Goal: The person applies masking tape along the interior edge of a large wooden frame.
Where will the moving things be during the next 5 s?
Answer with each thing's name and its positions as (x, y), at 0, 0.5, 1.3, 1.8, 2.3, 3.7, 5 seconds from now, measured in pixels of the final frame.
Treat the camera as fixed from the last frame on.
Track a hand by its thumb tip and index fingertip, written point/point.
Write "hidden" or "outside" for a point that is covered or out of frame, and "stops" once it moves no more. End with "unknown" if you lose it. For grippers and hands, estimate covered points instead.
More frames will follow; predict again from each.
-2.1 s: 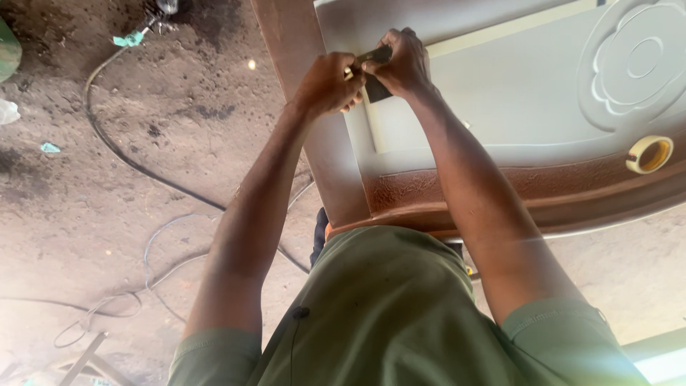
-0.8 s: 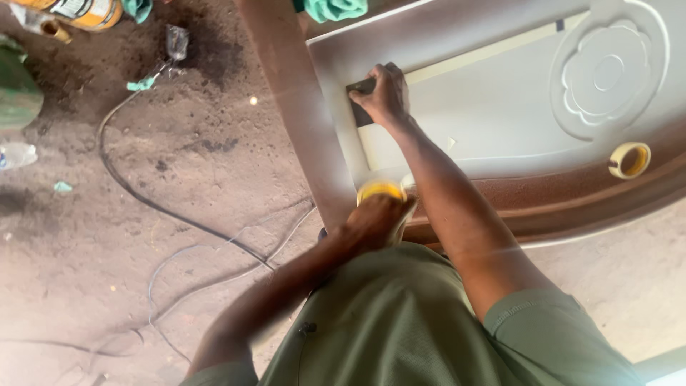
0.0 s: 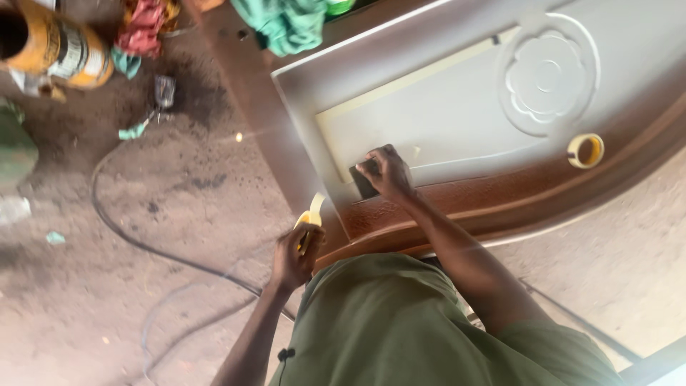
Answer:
roll of cream masking tape: (309, 225) (356, 228) (451, 224) (449, 225) (447, 231) (325, 243) (380, 232)
left hand: (320, 235)/(321, 233) (367, 234)/(366, 235) (461, 230)/(457, 233) (459, 236)/(457, 234) (458, 239)/(455, 236) (338, 249)/(338, 243) (394, 249)/(393, 238)
right hand: (359, 166)/(371, 160) (482, 77)/(501, 60) (492, 52)/(509, 33) (485, 48)/(515, 20) (431, 98)/(443, 69) (345, 168)/(332, 141) (389, 190)/(402, 193)

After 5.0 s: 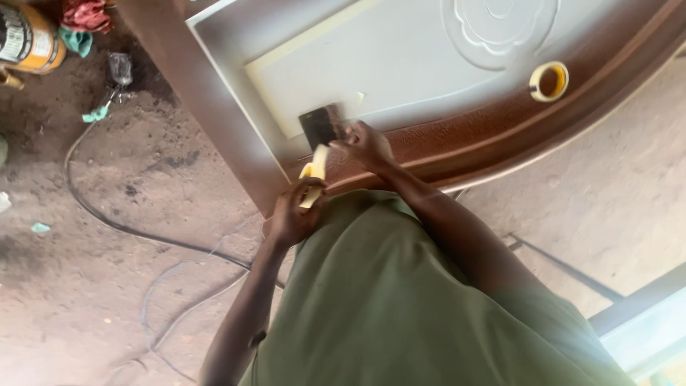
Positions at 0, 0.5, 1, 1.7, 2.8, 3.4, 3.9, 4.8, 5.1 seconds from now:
dark square metal scraper: (322, 127) (354, 127) (351, 84) (331, 94) (333, 80) stops
roll of cream masking tape: (312, 180) (303, 146) (322, 118) (327, 114) (326, 193) (313, 186) (343, 143) (349, 138) (349, 141)
left hand: (327, 197)/(326, 186) (312, 158)/(317, 153) (330, 128)/(335, 127) (336, 125)/(339, 121) (320, 230)/(337, 222) (327, 194)/(328, 179) (350, 148)/(358, 132) (358, 146)/(364, 128) (358, 148)/(364, 131)
right hand: (337, 142)/(352, 144) (365, 127)/(372, 115) (360, 76)/(347, 65) (333, 108)/(343, 78) (351, 181)/(351, 171) (426, 134)/(426, 139) (500, 80)/(499, 82) (507, 82)/(509, 76) (497, 81)/(500, 83)

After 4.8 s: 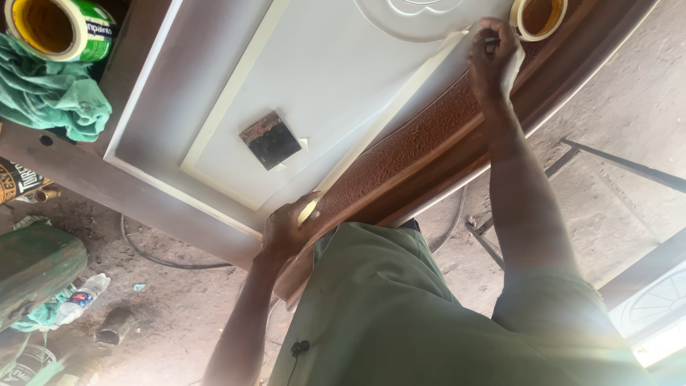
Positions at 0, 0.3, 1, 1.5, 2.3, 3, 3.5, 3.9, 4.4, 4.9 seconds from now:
dark square metal scraper: (270, 140) (270, 140) (270, 140) (270, 140) (351, 104) (328, 105) (327, 103) (327, 104) (335, 96) (313, 78)
roll of cream masking tape: (305, 211) (306, 215) (212, 296) (231, 313) (231, 302) (305, 289) (331, 303) (357, 280) (585, 252) (415, 383)
left hand: (317, 216)/(318, 191) (318, 218)/(318, 194) (226, 285)/(217, 271) (246, 304)/(239, 288) (235, 297)/(228, 285) (306, 284)/(296, 269) (343, 290)/(320, 275) (374, 272)/(352, 251) (600, 287)/(606, 264) outside/(446, 384)
right hand: (478, 35)/(479, 26) (468, 34)/(472, 36) (349, 104)/(361, 100) (272, 137)/(272, 96) (353, 93)/(333, 85) (337, 110)/(313, 97) (336, 110)/(311, 96) (334, 106)/(314, 98) (339, 109)/(316, 89) (315, 68)/(309, 22)

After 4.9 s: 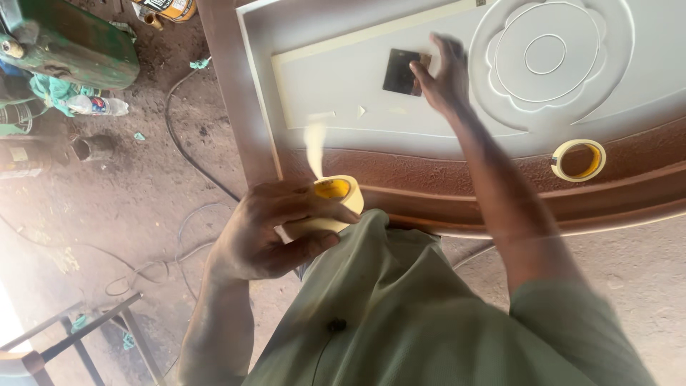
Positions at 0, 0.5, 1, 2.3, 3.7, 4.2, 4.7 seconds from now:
roll of cream masking tape: (327, 204) (246, 249) (145, 245) (98, 222) (193, 221) (247, 209) (239, 196)
left hand: (335, 242)/(345, 218) (248, 286)/(260, 271) (134, 274)/(143, 265) (89, 249)/(106, 230) (184, 230)/(195, 221) (244, 208)/(257, 201) unknown
right hand: (414, 65)/(435, 34) (279, 185)/(265, 195) (325, 154)/(354, 133) (188, 185)/(184, 179) (370, 224)/(406, 212) (364, 251)/(390, 238) (369, 288)/(377, 271)

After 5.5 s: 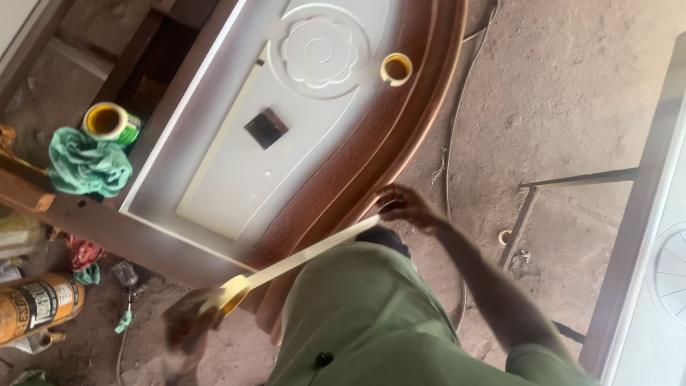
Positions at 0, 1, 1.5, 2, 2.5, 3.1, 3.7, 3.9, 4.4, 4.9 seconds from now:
roll of cream masking tape: (226, 296) hidden hidden (275, 286) (257, 278) (280, 185) (294, 167) stops
right hand: (383, 215)/(377, 195) (396, 171)/(395, 149) (436, 184)/(440, 167) (422, 169)/(427, 159) (380, 137)/(386, 119) (365, 91)/(372, 80) (364, 87)/(370, 76) stops

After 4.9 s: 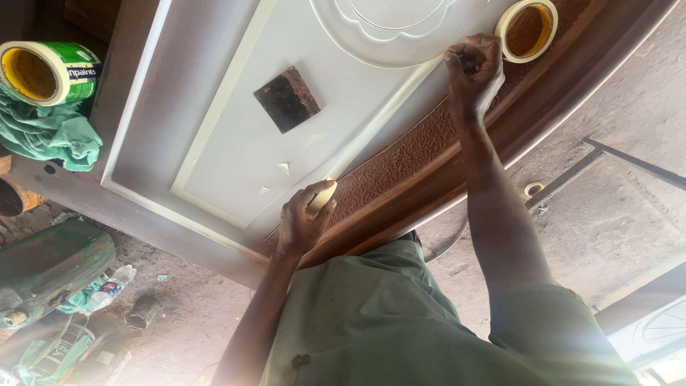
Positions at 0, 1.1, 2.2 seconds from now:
left hand: (333, 201)/(329, 181) (328, 203)/(325, 184) (324, 211)/(322, 191)
right hand: (451, 51)/(468, 41) (451, 50)/(469, 42) (427, 90)/(440, 50)

